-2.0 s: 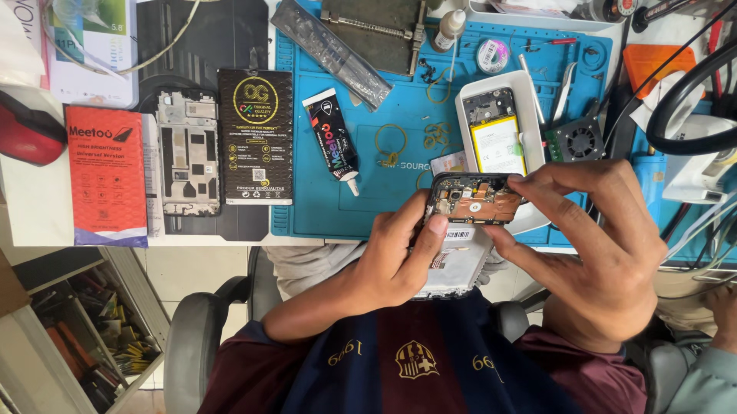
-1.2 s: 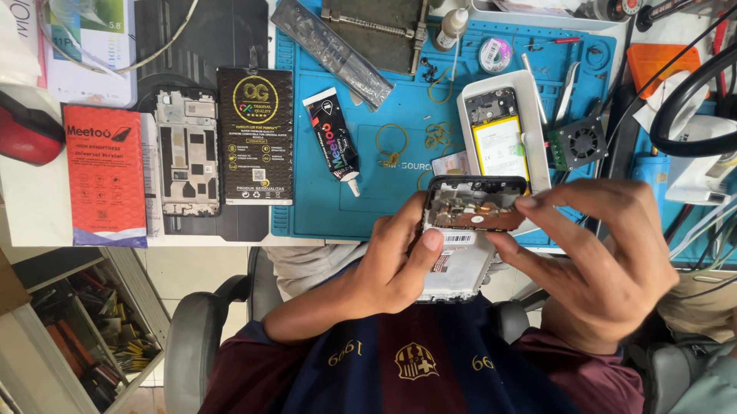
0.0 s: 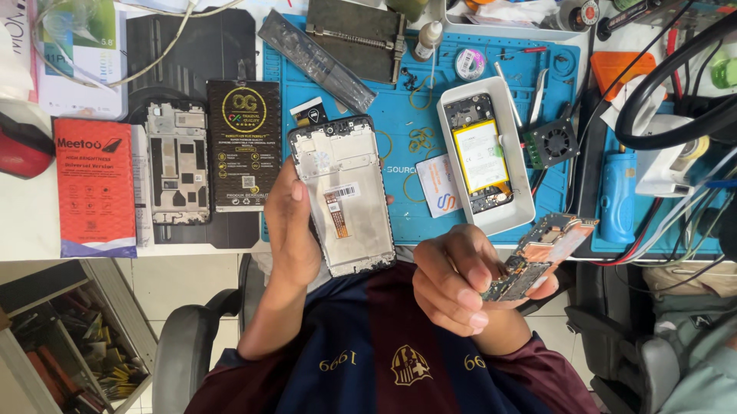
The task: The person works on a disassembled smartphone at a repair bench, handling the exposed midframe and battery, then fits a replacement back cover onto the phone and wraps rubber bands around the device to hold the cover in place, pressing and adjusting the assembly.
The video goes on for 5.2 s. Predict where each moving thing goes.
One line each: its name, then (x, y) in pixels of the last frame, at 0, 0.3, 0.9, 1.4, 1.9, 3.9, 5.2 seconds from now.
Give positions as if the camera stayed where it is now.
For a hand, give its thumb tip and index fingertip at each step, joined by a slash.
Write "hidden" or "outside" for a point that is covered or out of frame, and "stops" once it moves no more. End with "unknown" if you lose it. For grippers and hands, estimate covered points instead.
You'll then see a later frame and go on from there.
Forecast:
phone screen and frame assembly: (343, 195) (345, 202) (354, 204) (409, 199) (411, 191) (292, 191) (399, 200)
phone motherboard with copper shielding: (541, 258) (543, 270) (541, 269) (641, 191) (584, 197) (480, 158) (480, 158)
yellow rubber band: (382, 144) (382, 144) (382, 144) (382, 144) (382, 144) (382, 144) (471, 160)
left hand: (298, 178)/(338, 148) (299, 185)/(342, 150) (328, 187)/(357, 157) (421, 192)/(386, 152) (416, 190)/(376, 150) (295, 197)/(252, 152) (394, 201)/(377, 167)
right hand: (562, 288)/(484, 286) (561, 303)/(485, 302) (564, 300)/(489, 302) (632, 240)/(582, 199) (579, 228)/(565, 189) unknown

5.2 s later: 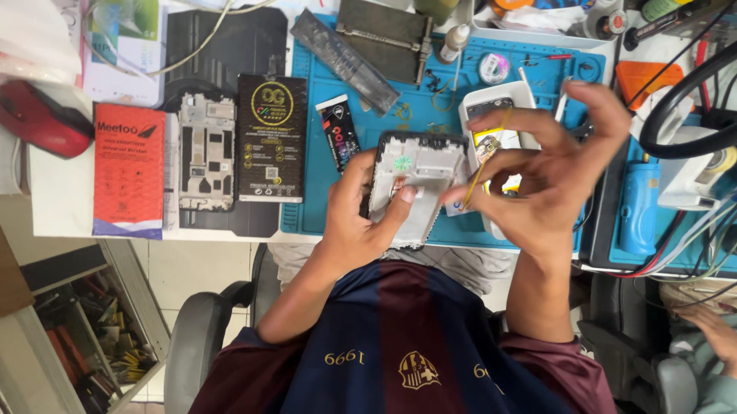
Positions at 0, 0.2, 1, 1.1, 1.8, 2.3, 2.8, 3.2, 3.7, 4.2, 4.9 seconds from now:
phone screen and frame assembly: (415, 190) (434, 191) (423, 157) (423, 155) (399, 148) (376, 132) (324, 144) (331, 157) (371, 172) (395, 180) (389, 146)
yellow rubber band: (487, 159) (483, 160) (447, 157) (448, 157) (423, 147) (394, 133) (340, 142) (358, 154) (395, 169) (417, 182) (420, 143)
yellow rubber band: (431, 187) (431, 187) (431, 187) (431, 187) (431, 187) (431, 187) (431, 187) (442, 157) (461, 106) (426, 147) (407, 148)
left hand: (410, 190)/(395, 156) (430, 193)/(416, 159) (425, 151)/(408, 108) (423, 149)/(405, 107) (404, 144)/(382, 108) (378, 131)/(355, 93) (314, 137)/(299, 95) (325, 151)/(319, 124) (367, 168)/(358, 147) (391, 183)/(371, 128) (379, 146)/(364, 104)
right hand: (459, 174)/(577, 88) (443, 199)/(567, 82) (426, 219)/(462, 146) (424, 217)/(456, 148) (412, 205)/(442, 151) (441, 228)/(506, 211) (457, 167)/(446, 157) (435, 178)/(427, 171) (473, 111)/(473, 79) (395, 190)/(513, 7) (386, 218)/(444, 104)

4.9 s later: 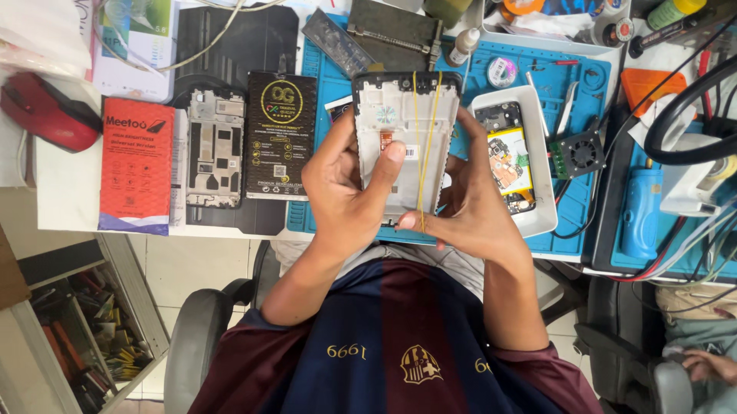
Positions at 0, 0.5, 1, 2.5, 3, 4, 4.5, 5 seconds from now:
phone screen and frame assembly: (403, 147) (404, 141) (371, 131) (387, 178) (384, 168) (368, 162) (336, 161) (336, 194)
yellow rubber band: (432, 145) (428, 137) (395, 126) (408, 177) (404, 167) (388, 160) (354, 157) hidden
yellow rubber band: (418, 149) (409, 140) (377, 131) (388, 178) (382, 169) (369, 163) (337, 162) hidden
left hand: (395, 148)/(381, 105) (400, 139)/(387, 106) (369, 126)/(357, 103) (316, 120)/(384, 100) (318, 104)/(380, 73) (294, 95)/(372, 77) (284, 102)/(362, 90) (281, 128)/(356, 140)
right hand: (398, 219)/(457, 107) (391, 202)/(428, 131) (404, 195)/(459, 150) (433, 179)/(459, 110) (431, 158)/(442, 97) (410, 243)/(427, 193) (445, 152)/(453, 136) (393, 120)/(406, 118)

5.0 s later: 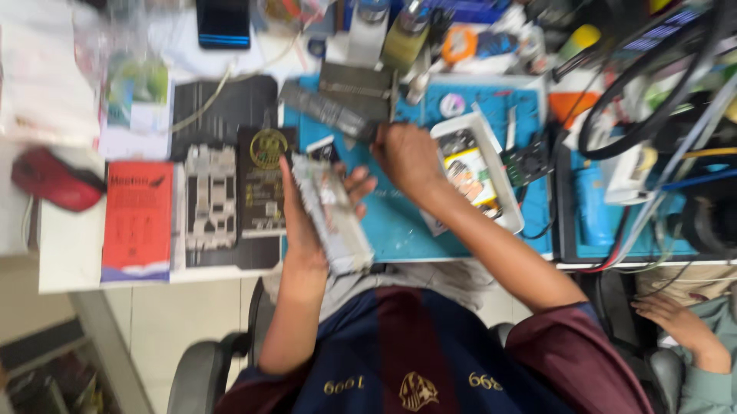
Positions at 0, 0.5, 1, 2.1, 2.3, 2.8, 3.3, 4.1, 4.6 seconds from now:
phone screen and frame assembly: (332, 214) (360, 253) (368, 271) (445, 203) (441, 186) (437, 169) (403, 161) (397, 161) (418, 189)
yellow rubber band: hidden hidden hidden (425, 205) (420, 186) (418, 148) (377, 156) (376, 165) (391, 195)
yellow rubber band: hidden hidden hidden (444, 205) (438, 186) (435, 169) (404, 162) (400, 162) (417, 189)
yellow rubber band: (395, 150) (401, 163) (475, 185) (476, 178) (465, 164) (459, 164) (420, 174) (420, 155) (444, 180)
left hand: (278, 161)/(344, 164) (332, 193)/(392, 182) (343, 229)/(373, 192) (415, 171)/(449, 147) (417, 162)/(437, 137) (431, 150)/(423, 145) (396, 116)/(394, 113) (382, 121)/(379, 124) (403, 153)/(397, 143)
right hand: (372, 149)/(384, 146) (401, 159)/(406, 150) (486, 194)/(476, 168) (454, 214)/(543, 90) (443, 198)/(521, 76) (443, 202)/(516, 87) (414, 224)/(447, 135) (429, 214)/(485, 157) (443, 229)/(457, 210)

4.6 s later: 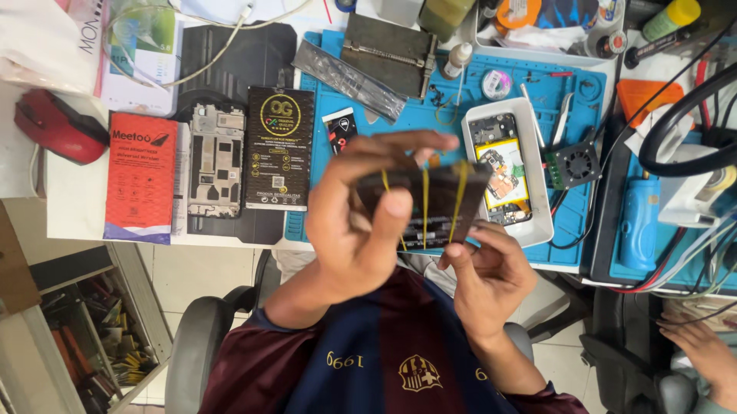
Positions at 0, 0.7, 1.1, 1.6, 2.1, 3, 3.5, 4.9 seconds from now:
phone screen and frame assembly: (426, 209) (447, 247) (456, 264) (433, 274) (428, 272) (426, 270) (433, 267) (453, 229)
left hand: (403, 191)/(400, 170) (474, 261)/(459, 231) (475, 280)/(461, 257) (481, 298)/(464, 257) (469, 298)/(460, 257) (465, 289)/(457, 255) (481, 281)/(469, 244) (422, 223)/(422, 197)
right hand: (452, 245)/(473, 227) (458, 249)/(468, 228) (460, 255)/(466, 228) (456, 256)/(468, 231) (457, 261)/(476, 232) (451, 262)/(461, 240) (454, 260)/(459, 233) (455, 239)/(467, 226)

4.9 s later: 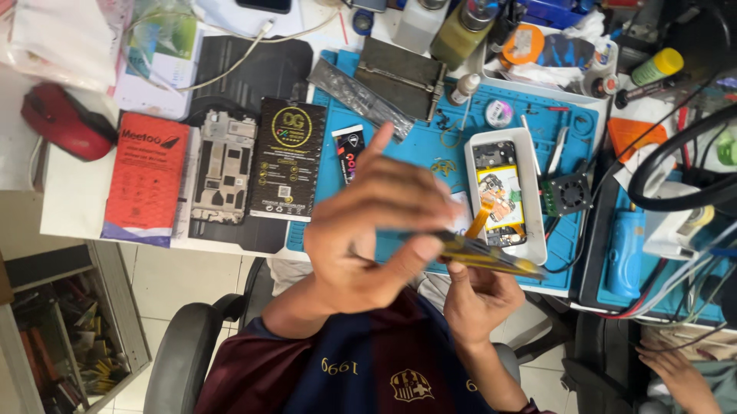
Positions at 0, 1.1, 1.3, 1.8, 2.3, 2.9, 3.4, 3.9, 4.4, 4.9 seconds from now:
phone screen and frame assembly: (461, 253) (449, 283) (422, 234) (439, 194) (424, 204) (427, 224) (434, 221) (450, 210) (439, 187) (430, 186)
yellow rubber band: hidden hidden (390, 229) (412, 220) (397, 223) (400, 227) (405, 226) (426, 213) (417, 189) (410, 186)
yellow rubber band: hidden hidden (416, 234) (428, 201) (420, 208) (426, 224) (431, 223) (451, 210) (443, 185) (437, 185)
yellow rubber band: hidden hidden (444, 250) (453, 188) (449, 193) (453, 215) (458, 215) (478, 199) (469, 174) (460, 178)
left hand: (445, 248)/(447, 225) (482, 290)/(479, 280) (448, 215)/(444, 202) (381, 115)/(396, 71) (384, 149)/(357, 49) (393, 149)/(371, 67) (400, 143)/(378, 64) (402, 202)/(394, 87) (447, 323)/(445, 263) (437, 350)/(435, 312)
right hand: (457, 261)/(468, 249) (459, 274)/(479, 262) (458, 280)/(490, 263) (494, 296)/(528, 261) (500, 303)/(523, 264) (455, 313)/(492, 312) (453, 321)/(482, 318) (461, 315)/(493, 312) (451, 294)/(484, 296) (434, 289)/(471, 302)

